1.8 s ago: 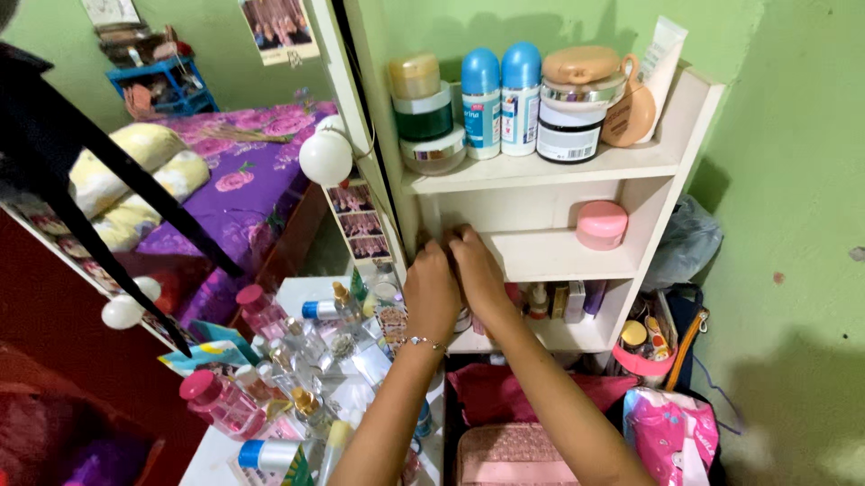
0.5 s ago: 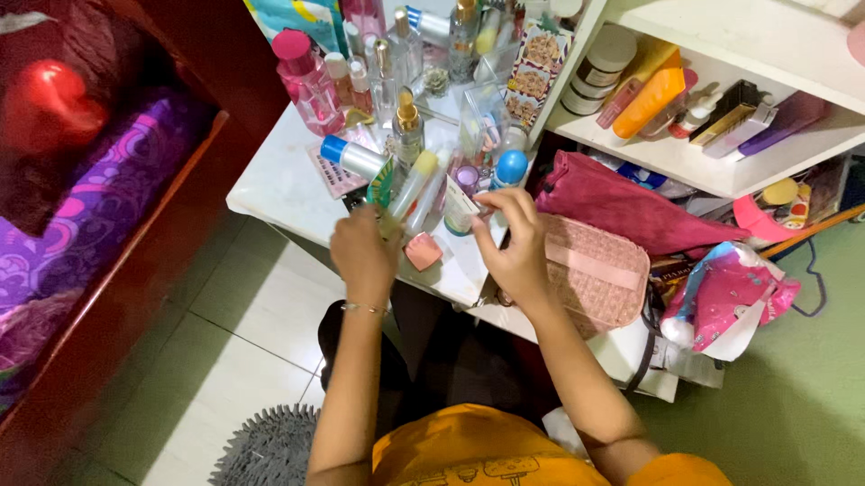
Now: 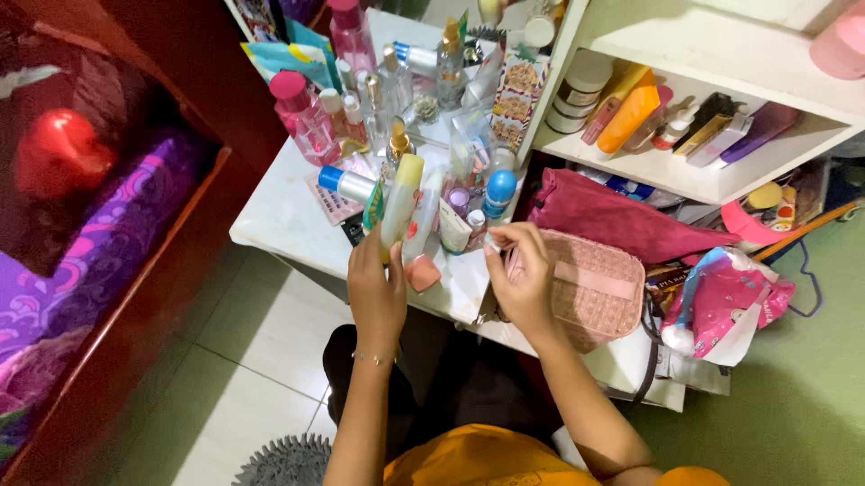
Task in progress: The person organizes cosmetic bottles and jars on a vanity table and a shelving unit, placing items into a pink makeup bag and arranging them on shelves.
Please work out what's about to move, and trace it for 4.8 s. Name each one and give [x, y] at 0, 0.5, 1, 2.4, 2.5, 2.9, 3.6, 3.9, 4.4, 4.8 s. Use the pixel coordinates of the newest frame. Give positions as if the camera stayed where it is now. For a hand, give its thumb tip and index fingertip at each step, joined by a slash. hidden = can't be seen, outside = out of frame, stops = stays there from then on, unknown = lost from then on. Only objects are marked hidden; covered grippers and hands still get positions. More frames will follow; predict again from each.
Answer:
yellow-capped bottle: [400, 203] [588, 146] outside hidden hidden hidden outside stops
white rose water bottle: [423, 216] [423, 216] hidden [416, 201] [411, 213] [415, 225] [528, 184] [677, 36] outside outside
left hand: [400, 248]/[383, 225] [550, 176]/[551, 132] [676, 7]/outside [423, 218]/[420, 195] [409, 239]/[405, 218] [417, 244]/[402, 233] [515, 242]/[506, 192] [671, 78]/[671, 16] [680, 10]/outside outside
right hand: [487, 249]/[494, 232] [547, 181]/[584, 137] [678, 1]/outside unknown

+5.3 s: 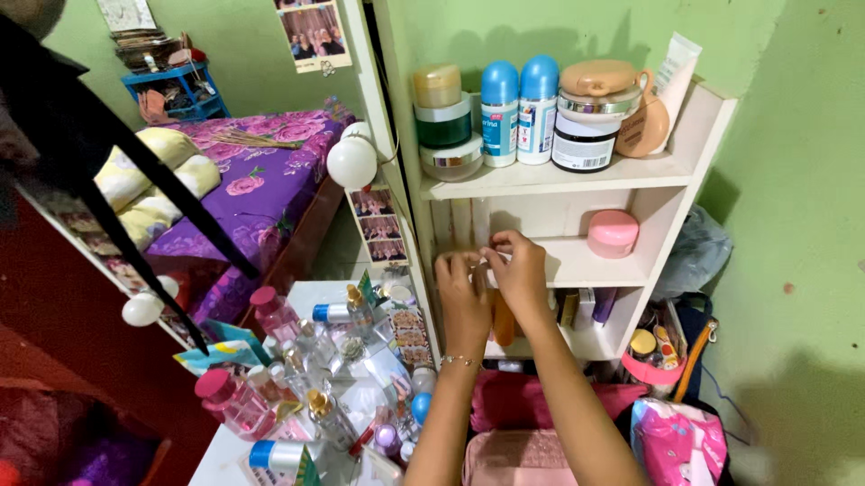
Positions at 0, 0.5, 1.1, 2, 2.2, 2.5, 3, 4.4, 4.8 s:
cream tube with green cap: outside outside outside [531, 287] [519, 233] [501, 216] [501, 222] hidden [504, 238]
peach square compact: outside outside outside outside hidden hidden hidden outside [468, 421]
left hand: [480, 271]/[471, 257] outside outside [506, 321]/[492, 272] [507, 290]/[493, 246] [508, 295]/[487, 246] [516, 294]/[464, 240] outside [480, 449]/[454, 401]
right hand: [486, 247]/[495, 238] [507, 276]/[517, 276] outside/[402, 475] [509, 297]/[528, 304] [509, 235]/[526, 237] [501, 228]/[513, 227] [495, 243]/[505, 241] outside [476, 440]/[486, 411]

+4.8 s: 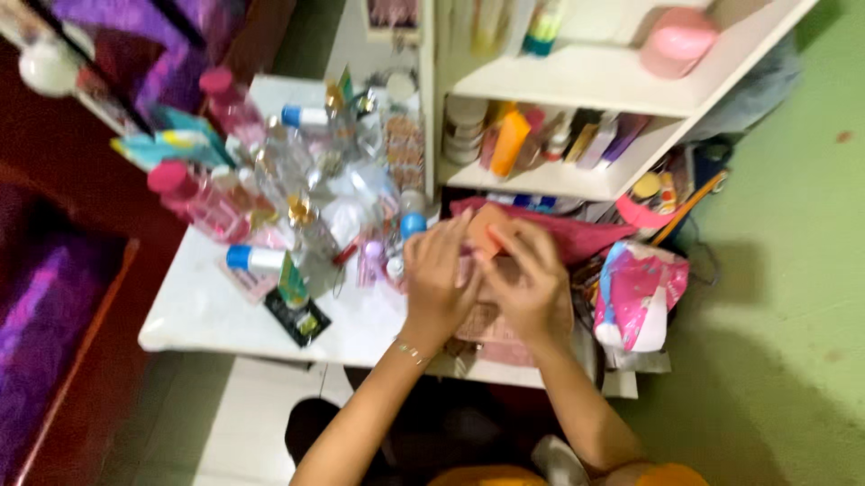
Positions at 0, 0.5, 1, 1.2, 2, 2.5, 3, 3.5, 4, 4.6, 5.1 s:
peach square compact: [487, 229] outside outside outside hidden hidden outside stops
small pink bottle with white cap: [397, 273] [397, 273] [397, 273] [397, 273] [397, 273] [410, 285] [516, 203] [605, 19] [594, 12] stops
left hand: [482, 259]/[464, 211] [642, 108]/[678, 11] [648, 91]/[695, 22] [656, 94]/[714, 12] [450, 360]/[468, 332] [370, 355]/[380, 333] [464, 236]/[475, 215] [563, 94]/[590, 41] [556, 84]/[563, 43] [424, 313]/[417, 290] [391, 306]/[370, 261]
right hand: [480, 251]/[497, 224] [700, 20]/outside [717, 22]/outside [729, 18]/outside [452, 278]/[467, 242] [404, 300]/[419, 275] [504, 213]/[529, 195] [610, 36]/[627, 15] [578, 48]/[608, 15] [491, 206]/[505, 197] [390, 277]/[399, 245]

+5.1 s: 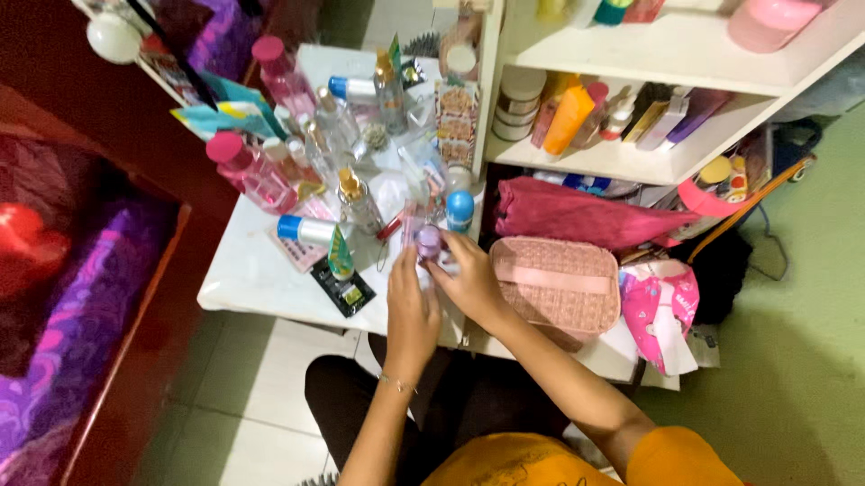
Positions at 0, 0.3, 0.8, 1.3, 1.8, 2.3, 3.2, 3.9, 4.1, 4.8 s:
lilac bottle: [428, 243] [581, 162] outside outside stops
blue roll-on deodorant: [458, 212] [458, 212] [458, 212] [458, 212] [458, 212] [486, 206] outside outside stops
green and yellow tube: [339, 254] [339, 254] [339, 254] [339, 254] [339, 254] [339, 254] [339, 254] [339, 254] [339, 254] [436, 221]
left hand: [430, 288]/[411, 245] [536, 236]/[530, 172] [657, 85]/[693, 32] [623, 119]/[651, 74] [502, 277]/[510, 261] [472, 248]/[455, 209] [697, 51]/[715, 13] [540, 246]/[554, 209] [393, 266]/[364, 251] [437, 243]/[417, 214]
right hand: [430, 260]/[439, 228] [555, 180]/[580, 161] outside [684, 24]/[684, 23] [519, 194]/[532, 173] [468, 228]/[485, 193] [722, 3]/[748, 2] [680, 78]/[693, 55] [524, 188]/[527, 182] [441, 248]/[445, 201]

